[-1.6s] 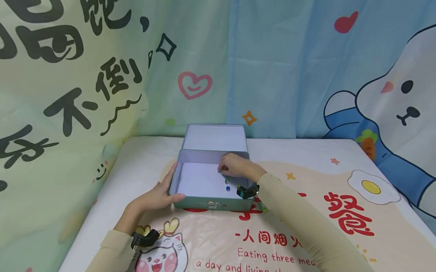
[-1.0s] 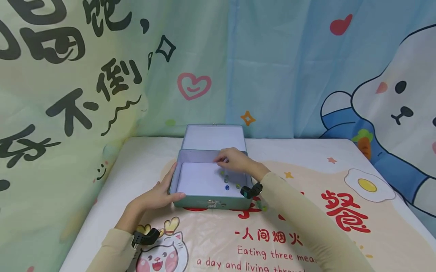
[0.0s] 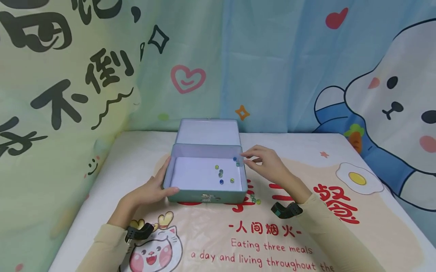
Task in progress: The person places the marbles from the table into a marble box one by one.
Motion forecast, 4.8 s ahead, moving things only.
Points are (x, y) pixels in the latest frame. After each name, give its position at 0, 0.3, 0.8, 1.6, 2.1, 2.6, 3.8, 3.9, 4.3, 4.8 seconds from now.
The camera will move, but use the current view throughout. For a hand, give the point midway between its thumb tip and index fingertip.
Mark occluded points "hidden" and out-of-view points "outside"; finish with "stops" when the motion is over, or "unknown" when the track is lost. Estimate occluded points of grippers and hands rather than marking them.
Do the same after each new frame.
yellow-green glass marble: (258, 202) (258, 202) (258, 202) (258, 202) (258, 200) (261, 198) (257, 188) stops
right hand: (247, 159) (256, 170) (261, 188) (261, 201) (260, 200) (264, 197) (260, 187) stops

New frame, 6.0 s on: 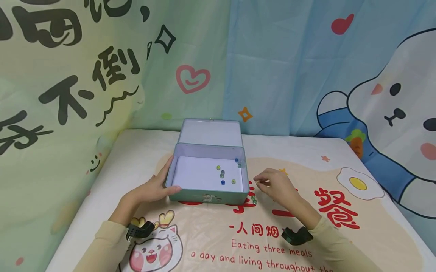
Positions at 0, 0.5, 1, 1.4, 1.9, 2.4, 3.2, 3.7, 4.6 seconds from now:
yellow-green glass marble: (257, 181) (251, 182) (236, 177) (226, 176) (218, 172) (214, 163) (210, 158) (211, 161) (214, 169)
right hand: (260, 181) (255, 180) (240, 178) (230, 178) (222, 173) (219, 163) (213, 158) (216, 163) (218, 168)

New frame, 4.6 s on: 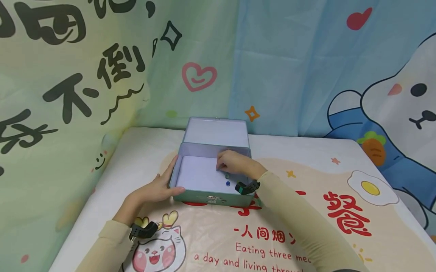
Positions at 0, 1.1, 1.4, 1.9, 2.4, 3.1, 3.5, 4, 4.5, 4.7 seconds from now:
yellow-green glass marble: (219, 169) hidden hidden (237, 180) stops
blue-green glass marble: (260, 204) (260, 204) (260, 204) (260, 204) (260, 204) (260, 204) (260, 204) (260, 203) (268, 203) (269, 200)
right hand: (224, 169) (222, 164) (222, 161) (225, 161) (247, 160) (268, 189) (267, 200) (265, 203) (271, 201) (272, 199)

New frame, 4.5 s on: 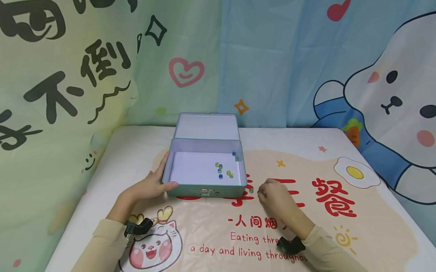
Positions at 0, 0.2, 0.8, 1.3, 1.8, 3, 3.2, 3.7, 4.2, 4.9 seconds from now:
blue-green glass marble: (260, 193) (260, 190) (258, 186) (258, 185) (256, 181) (248, 170) (239, 172) (223, 168) (216, 165) (211, 155)
right hand: (262, 192) (263, 189) (260, 185) (260, 183) (259, 181) (250, 170) (243, 172) (228, 170) (221, 166) (216, 155)

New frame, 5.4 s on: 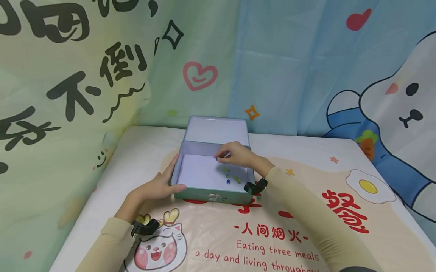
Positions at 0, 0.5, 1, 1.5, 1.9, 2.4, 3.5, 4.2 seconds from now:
blue-green glass marble: (217, 159) (220, 159) (222, 162) (223, 165) stops
right hand: (222, 159) (226, 160) (228, 163) (229, 164) (228, 164) (226, 160) (238, 155) (261, 162)

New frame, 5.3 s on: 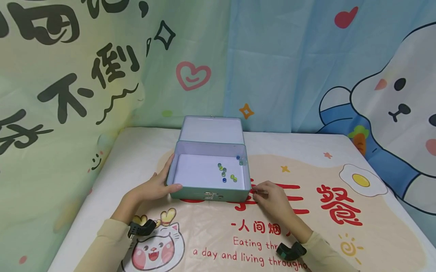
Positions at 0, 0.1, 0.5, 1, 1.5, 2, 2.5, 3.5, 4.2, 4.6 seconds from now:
green glass marble: (254, 194) (254, 194) (253, 194) (253, 195) (254, 194) (260, 188) (260, 184) (241, 175) (229, 171) (224, 168)
right hand: (257, 191) (257, 191) (256, 193) (256, 195) (256, 194) (263, 187) (262, 184) (244, 176) (232, 172) (228, 169)

